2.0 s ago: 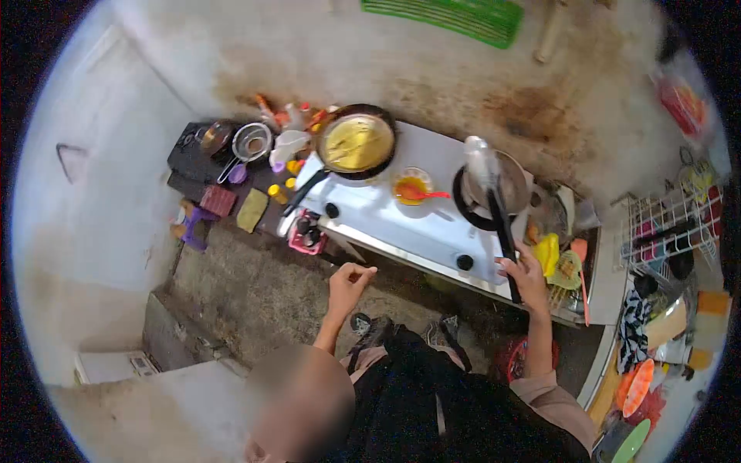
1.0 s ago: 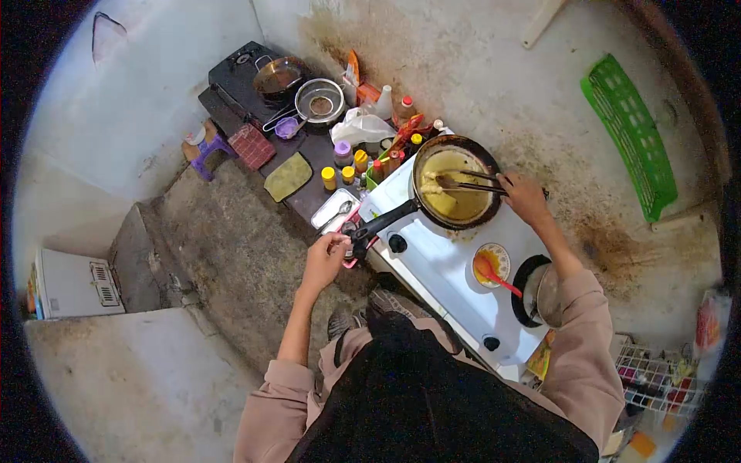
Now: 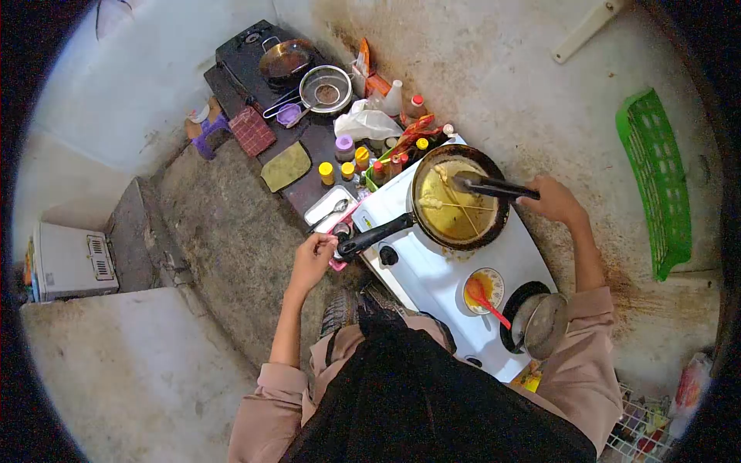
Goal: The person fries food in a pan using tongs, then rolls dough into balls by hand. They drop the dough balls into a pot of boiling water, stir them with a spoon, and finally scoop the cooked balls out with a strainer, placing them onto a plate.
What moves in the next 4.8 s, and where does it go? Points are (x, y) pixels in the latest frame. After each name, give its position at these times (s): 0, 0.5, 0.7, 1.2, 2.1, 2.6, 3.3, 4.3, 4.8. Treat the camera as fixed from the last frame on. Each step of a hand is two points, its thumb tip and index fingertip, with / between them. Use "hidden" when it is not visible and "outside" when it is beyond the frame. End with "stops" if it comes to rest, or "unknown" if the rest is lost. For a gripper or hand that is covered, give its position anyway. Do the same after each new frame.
black-handled metal tongs: (492, 188) (490, 183) (485, 180) (483, 183) (485, 183) (495, 213) (514, 231) (471, 331) (505, 452)
left hand: (334, 243)/(333, 240) (333, 249)/(332, 248) (333, 250)/(333, 249) (333, 247)/(331, 245) (333, 249)/(332, 248) (333, 246)/(333, 243) (344, 231)/(345, 226) (381, 314)/(378, 311) (417, 371)/(412, 364)
right hand: (524, 202)/(532, 197) (524, 198)/(525, 181) (518, 194)/(514, 173) (521, 197)/(514, 176) (520, 197)/(515, 178) (529, 230)/(522, 205) (532, 263)/(543, 235) (447, 371)/(475, 366) (485, 458)/outside

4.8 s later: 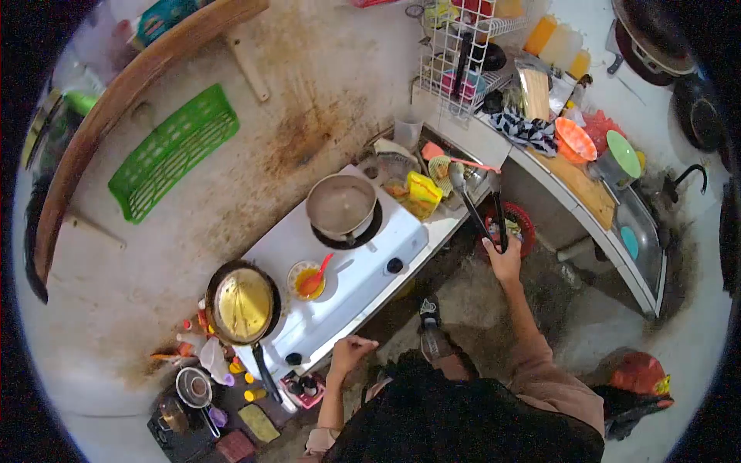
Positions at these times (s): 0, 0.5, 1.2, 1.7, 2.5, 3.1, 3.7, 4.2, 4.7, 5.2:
black-handled metal tongs: (484, 213) (445, 168) (451, 179) stops
small wire-handled mesh strainer: hidden hidden hidden (602, 164) (568, 199) (417, 203) (334, 173) (331, 170) (325, 193) (344, 197)
left hand: (372, 344)/(370, 347) (411, 303)/(406, 308) (446, 240)/(442, 241) (524, 207)/(522, 209) (503, 216)/(500, 217) (408, 263)/(409, 277) (398, 264)/(398, 278) (399, 264)/(407, 281) stops
right hand: (485, 242)/(510, 228) (452, 181)/(468, 165) (480, 220)/(481, 220) (591, 201)/(594, 200) (579, 221)/(578, 224) (456, 191)/(453, 199) (367, 153)/(364, 153) (359, 150)/(355, 148) (349, 163)/(340, 165) (359, 167)/(355, 169)

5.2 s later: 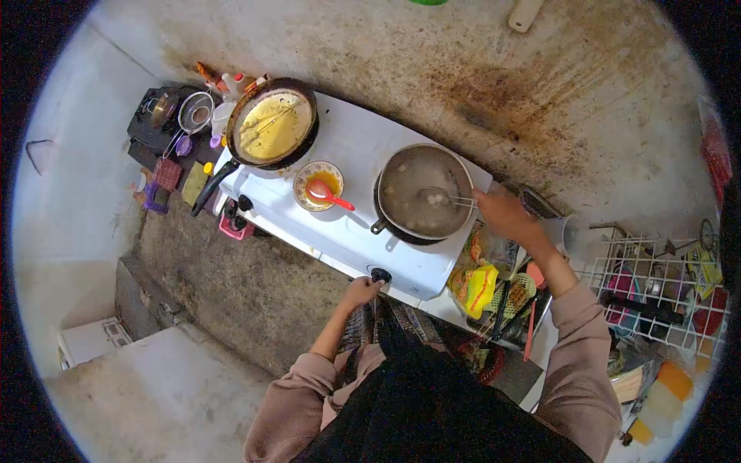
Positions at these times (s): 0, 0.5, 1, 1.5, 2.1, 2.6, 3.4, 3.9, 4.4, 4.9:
small wire-handled mesh strainer: (435, 197) (421, 215) (453, 190) (431, 191) (406, 195) (437, 190) (427, 192) (522, 331) outside outside
bunch of small white dough balls: (428, 197) (417, 218) (447, 189) (423, 191) (404, 192) (439, 186) (430, 191) (512, 309) outside outside
left hand: (383, 283)/(370, 293) (383, 286)/(372, 283) (371, 292)/(352, 289) (333, 302)/(325, 299) (308, 288)/(298, 284) (297, 279)/(299, 284) (302, 281)/(302, 283) (338, 300)/(334, 299) (391, 360)/(385, 353) (407, 377)/(402, 368)
right hand: (483, 205)/(479, 199) (467, 219)/(468, 220) (494, 218)/(493, 215) (459, 218)/(465, 218) (441, 233)/(440, 233) (446, 251)/(443, 249) (442, 253)/(437, 253) (507, 391)/(495, 389) outside outside

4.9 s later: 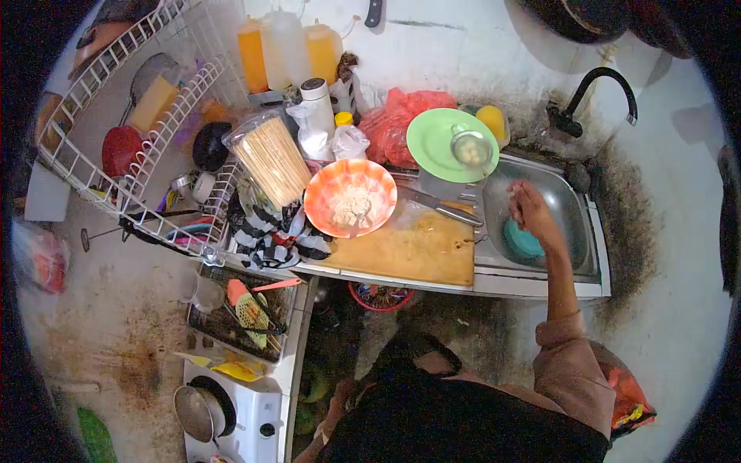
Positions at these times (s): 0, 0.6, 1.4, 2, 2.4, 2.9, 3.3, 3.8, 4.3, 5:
small wire-handled mesh strainer: (471, 149) (466, 113) (183, 414) (195, 415) (204, 426) (189, 423) (188, 419) (201, 426) stops
bunch of small white dough balls: (469, 152) (451, 157) hidden hidden hidden hidden hidden hidden hidden hidden
left hand: (362, 386)/(358, 390) (357, 396)/(353, 399) outside outside outside outside outside outside outside outside/(330, 462)
right hand: (515, 190)/(509, 193) (504, 158)/(503, 154) (194, 403)/(197, 397) (194, 397)/(192, 395) (200, 408)/(202, 403) (184, 407)/(185, 403) (179, 400)/(181, 396) (188, 404)/(191, 400) (196, 401)/(199, 400) (189, 403)/(190, 399)

